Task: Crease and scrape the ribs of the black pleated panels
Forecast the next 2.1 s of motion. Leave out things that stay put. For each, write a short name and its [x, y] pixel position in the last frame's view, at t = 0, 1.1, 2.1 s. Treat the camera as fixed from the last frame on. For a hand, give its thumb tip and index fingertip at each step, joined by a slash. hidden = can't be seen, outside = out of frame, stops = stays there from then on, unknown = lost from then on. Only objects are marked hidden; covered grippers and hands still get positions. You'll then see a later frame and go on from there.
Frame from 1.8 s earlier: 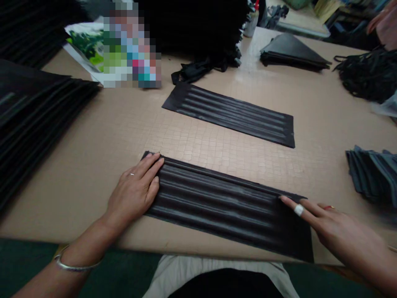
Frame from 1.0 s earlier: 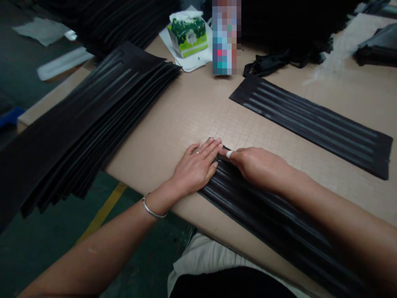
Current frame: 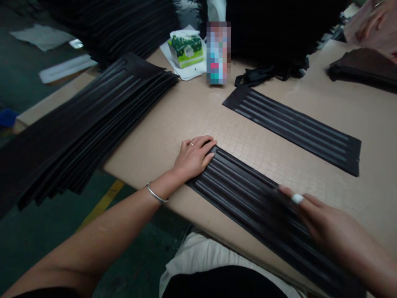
black ribbed panel: [268, 211] [258, 209] [267, 206]
wooden-handled scraper with white tape: hidden [381, 281] [379, 183]
left hand: [213, 155]/[217, 144] [212, 154]/[215, 143] [221, 151]/[221, 140]
right hand: [284, 204]/[266, 183] outside/[343, 246] [368, 173]/[351, 160]

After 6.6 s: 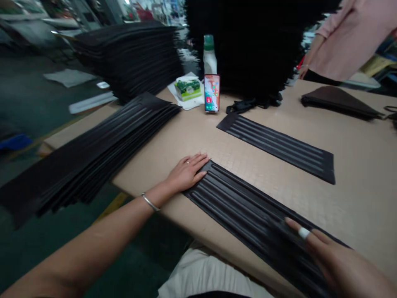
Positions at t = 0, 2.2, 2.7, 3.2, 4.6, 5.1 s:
black ribbed panel: [254, 217] [254, 231] [260, 221] [275, 209] [267, 202] [254, 196]
left hand: [204, 173]/[208, 160] [201, 177]/[208, 165] [201, 176]/[206, 164] [211, 170]/[215, 158] stops

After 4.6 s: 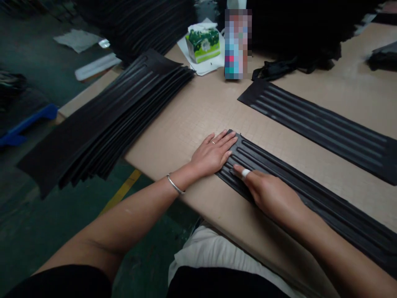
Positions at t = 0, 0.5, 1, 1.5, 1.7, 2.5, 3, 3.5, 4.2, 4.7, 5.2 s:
black ribbed panel: [299, 199] [281, 187] [282, 190] [266, 206] [277, 208] [279, 196] [308, 196] [273, 198] [271, 202] [253, 188] [247, 187]
wooden-handled scraper with white tape: hidden hidden hidden outside outside [395, 248] [387, 237] outside outside [358, 238] [366, 247]
left hand: [231, 152]/[237, 139] [231, 151]/[237, 138] [230, 151]/[237, 136] [212, 189]/[228, 169] [284, 213]/[315, 203] [340, 240]/[356, 240] [348, 237]/[364, 240] [323, 238]/[334, 234] [346, 265]/[359, 247] [300, 234]/[307, 223] [307, 228]/[317, 216]
right hand: [250, 183]/[237, 170] [282, 206]/[275, 199] unknown

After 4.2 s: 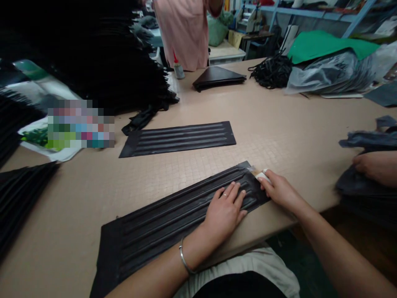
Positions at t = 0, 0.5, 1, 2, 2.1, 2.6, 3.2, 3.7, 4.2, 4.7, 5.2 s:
black ribbed panel: [186, 217] [156, 225] [157, 225] [150, 231] [151, 231] [160, 225] [170, 218] [175, 222] [182, 223] stops
wooden-handled scraper with white tape: [263, 178] [242, 188] [251, 188] [235, 188] [235, 178] [265, 191] [265, 189] [263, 191] [264, 190] [258, 185] [263, 194]
left hand: [246, 210]/[246, 192] [207, 222]/[211, 209] [214, 212]/[217, 196] [222, 204]/[223, 186] [221, 204]/[222, 186] [206, 194]/[210, 183] [224, 206]/[222, 201] [225, 204]/[222, 200] [232, 199]/[226, 195] [229, 213]/[228, 200] [236, 208]/[231, 198]
right hand: [260, 178]/[263, 183] [237, 190]/[243, 193] [248, 190]/[254, 192] [231, 192]/[237, 196] [233, 180]/[238, 184] [256, 173]/[261, 178] [259, 183]/[265, 189] [257, 183]/[263, 188] [258, 183]/[264, 188] [251, 182]/[256, 167] [246, 197]/[240, 195]

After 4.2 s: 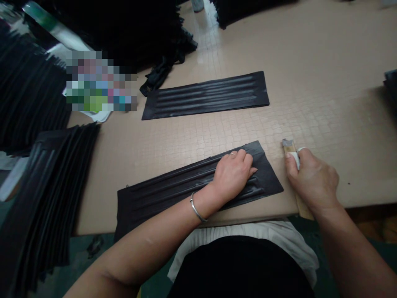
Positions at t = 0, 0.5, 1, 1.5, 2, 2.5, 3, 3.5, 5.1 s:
black ribbed panel: [198, 185] [196, 187] [197, 185] [195, 188] [192, 191] [190, 191] [191, 189] [191, 190] [177, 171]
wooden-handled scraper with white tape: [295, 166] [291, 159] [296, 170] [296, 170] [296, 170] [296, 170] [296, 170] [296, 170] [243, 164]
left hand: [253, 170]/[246, 165] [247, 184]/[248, 171] [256, 180]/[251, 169] [256, 181]/[253, 168] [242, 201]/[248, 187] [257, 197]/[266, 185] [253, 197]/[260, 186] [213, 211]/[221, 198] [194, 176]/[196, 161]
right hand: [290, 157]/[296, 163] [282, 155]/[293, 136] [271, 171]/[264, 168] [272, 174]/[265, 173] [255, 191]/[257, 188] [266, 192]/[268, 183] [265, 191]/[268, 182] [266, 193]/[268, 182] [238, 172]/[244, 166]

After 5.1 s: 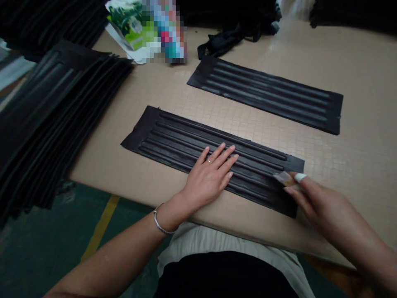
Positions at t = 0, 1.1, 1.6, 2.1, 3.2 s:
black ribbed panel: [212, 159] [211, 156] [205, 150] [211, 158] [203, 152]
wooden-handled scraper with white tape: [297, 185] [303, 190] [277, 182] hidden hidden
left hand: [229, 172]/[237, 157] [225, 171]/[236, 157] [225, 185]/[229, 162] stops
right hand: [289, 192]/[291, 187] [310, 203]/[296, 189] [254, 182]/[231, 178] unknown

